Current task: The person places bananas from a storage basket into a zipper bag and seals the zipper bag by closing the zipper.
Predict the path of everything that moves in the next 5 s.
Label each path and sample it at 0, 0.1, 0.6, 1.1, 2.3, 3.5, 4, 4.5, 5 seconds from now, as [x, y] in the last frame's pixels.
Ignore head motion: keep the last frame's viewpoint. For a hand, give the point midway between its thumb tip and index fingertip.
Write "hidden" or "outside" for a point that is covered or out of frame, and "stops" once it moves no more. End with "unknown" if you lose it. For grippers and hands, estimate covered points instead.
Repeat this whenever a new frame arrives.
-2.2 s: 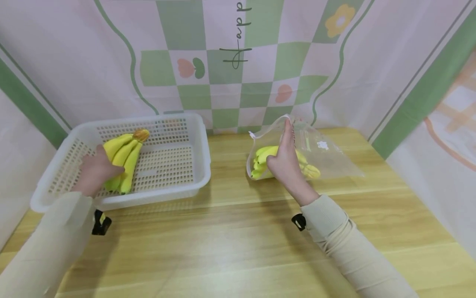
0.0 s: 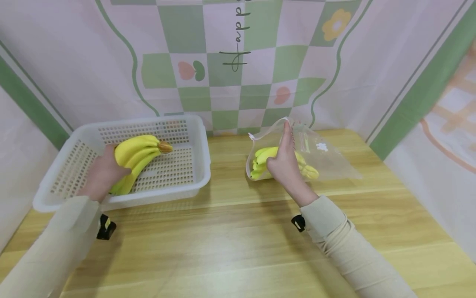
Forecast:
large banana bunch: [136, 160] [136, 159] [135, 149] [148, 139] [192, 132] [227, 125] [236, 126] [244, 127] [252, 128]
left hand: [132, 159] [132, 159] [129, 149] [143, 142] [185, 139] [217, 133] [227, 134] [236, 135] [245, 137]

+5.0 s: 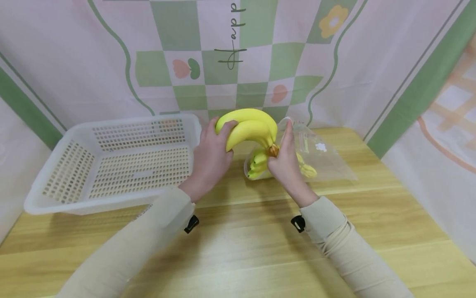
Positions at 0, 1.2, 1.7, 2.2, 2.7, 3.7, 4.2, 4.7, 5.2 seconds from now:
large banana bunch: [248, 127] [256, 138] [250, 138] [249, 136] [251, 138] [260, 142] [260, 144] [260, 145] [265, 143]
clear zipper bag: [303, 153] [304, 153] [303, 153] [303, 153] [304, 153] [307, 153] [308, 153] [309, 153] [313, 156]
left hand: [242, 136] [249, 141] [244, 140] [242, 139] [240, 146] [251, 148] [256, 148] [255, 149] [258, 146]
right hand: [293, 140] [293, 139] [282, 141] [279, 157] [279, 149] [282, 146] [282, 144] [284, 145] [291, 142]

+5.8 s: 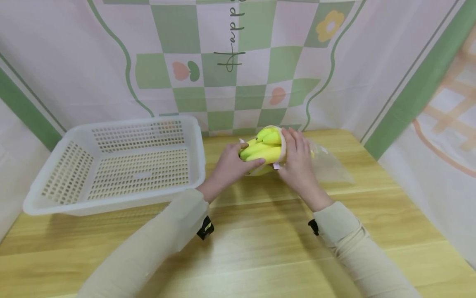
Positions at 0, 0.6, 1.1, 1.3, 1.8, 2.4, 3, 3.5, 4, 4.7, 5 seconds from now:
large banana bunch: [266, 147] [262, 146] [261, 146] [262, 146] [265, 145] [270, 143] [274, 139] [276, 148] [279, 152] stops
clear zipper bag: [309, 157] [308, 157] [307, 156] [307, 156] [305, 156] [303, 154] [290, 153] [280, 152] [272, 149] stops
small banana bunch: [260, 168] [260, 168] [260, 168] [260, 168] [260, 168] [260, 168] [261, 159] [258, 153] [256, 152] [251, 159] [250, 162]
left hand: [268, 154] [255, 151] [254, 149] [255, 148] [254, 147] [259, 149] [264, 145] [245, 142] [241, 139] [234, 116] [238, 126]
right hand: [290, 148] [285, 147] [284, 146] [284, 146] [283, 147] [280, 146] [275, 141] [278, 135] [291, 125] [308, 112] [315, 111]

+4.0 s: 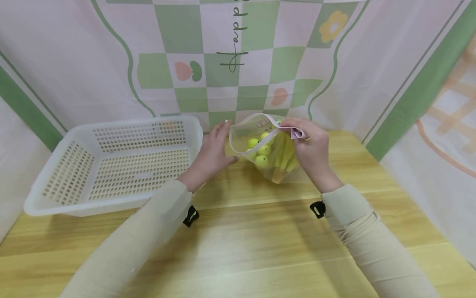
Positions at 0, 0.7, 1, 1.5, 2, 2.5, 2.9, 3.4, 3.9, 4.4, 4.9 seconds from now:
large banana bunch: [283, 153] [286, 153] [287, 152] [287, 144] [285, 142] [283, 143] [281, 140] [285, 138] [284, 147] stops
small banana bunch: [260, 153] [255, 160] [254, 163] [256, 160] [256, 161] [258, 167] [259, 165] [263, 166] [262, 171] stops
left hand: [243, 139] [237, 117] [240, 126] [237, 124] [236, 120] [237, 122] [243, 121] [250, 122] [251, 123] [246, 118] [242, 124]
right hand: [294, 126] [311, 112] [319, 112] [321, 107] [332, 106] [340, 107] [335, 112] [336, 108] [326, 88] [268, 98] [257, 121]

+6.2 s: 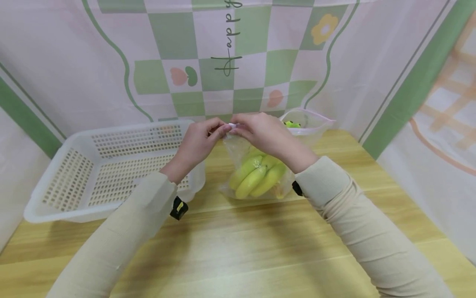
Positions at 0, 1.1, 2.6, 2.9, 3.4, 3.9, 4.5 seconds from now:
left hand: [239, 131] [234, 129] [241, 127] [239, 126] [247, 126] stops
right hand: [241, 131] [252, 133] [257, 127] [261, 125] [257, 125] [259, 128] [261, 125]

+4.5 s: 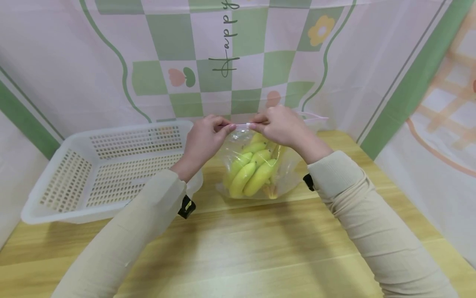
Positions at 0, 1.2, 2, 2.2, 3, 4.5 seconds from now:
left hand: [244, 128] [242, 126] [239, 126] [237, 126] [233, 127] [230, 126]
right hand: [259, 126] [262, 125] [267, 123] [269, 123] [278, 120] [287, 119]

